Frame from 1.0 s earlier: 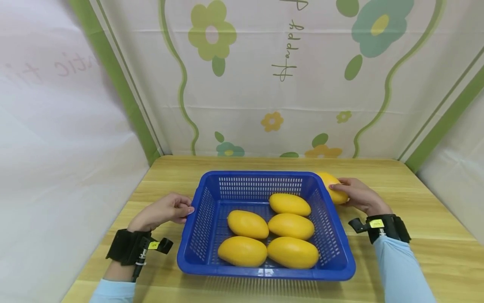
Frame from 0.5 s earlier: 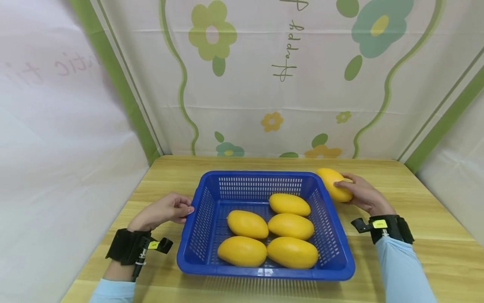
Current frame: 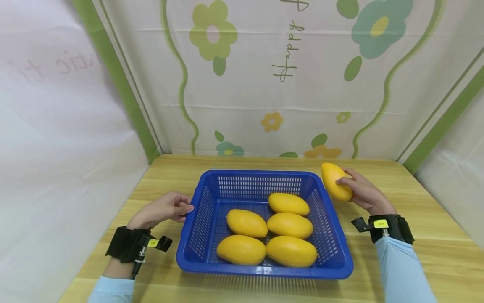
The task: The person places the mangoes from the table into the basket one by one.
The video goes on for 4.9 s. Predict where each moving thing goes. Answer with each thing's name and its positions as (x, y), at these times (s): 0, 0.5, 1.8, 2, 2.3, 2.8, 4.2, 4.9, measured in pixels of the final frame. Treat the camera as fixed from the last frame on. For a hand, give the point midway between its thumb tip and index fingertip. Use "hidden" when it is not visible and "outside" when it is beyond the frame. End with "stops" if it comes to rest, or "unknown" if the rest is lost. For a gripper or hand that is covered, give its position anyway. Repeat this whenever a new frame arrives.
yellow mango: (336, 182) (338, 178) (324, 175) (323, 175) (320, 176) (319, 177) (313, 180) (304, 180)
right hand: (338, 175) (339, 171) (328, 168) (325, 169) (322, 170) (321, 171) (314, 174) (304, 175)

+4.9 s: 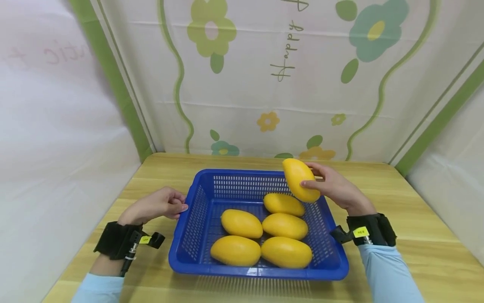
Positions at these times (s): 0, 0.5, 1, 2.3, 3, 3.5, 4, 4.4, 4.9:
yellow mango: (301, 180) (294, 183) (288, 182) (276, 182) (263, 184) (255, 189) (249, 193) (247, 197) hidden
right hand: (301, 175) (294, 176) (287, 176) (273, 176) (260, 178) (252, 184) (248, 190) (245, 195) unknown

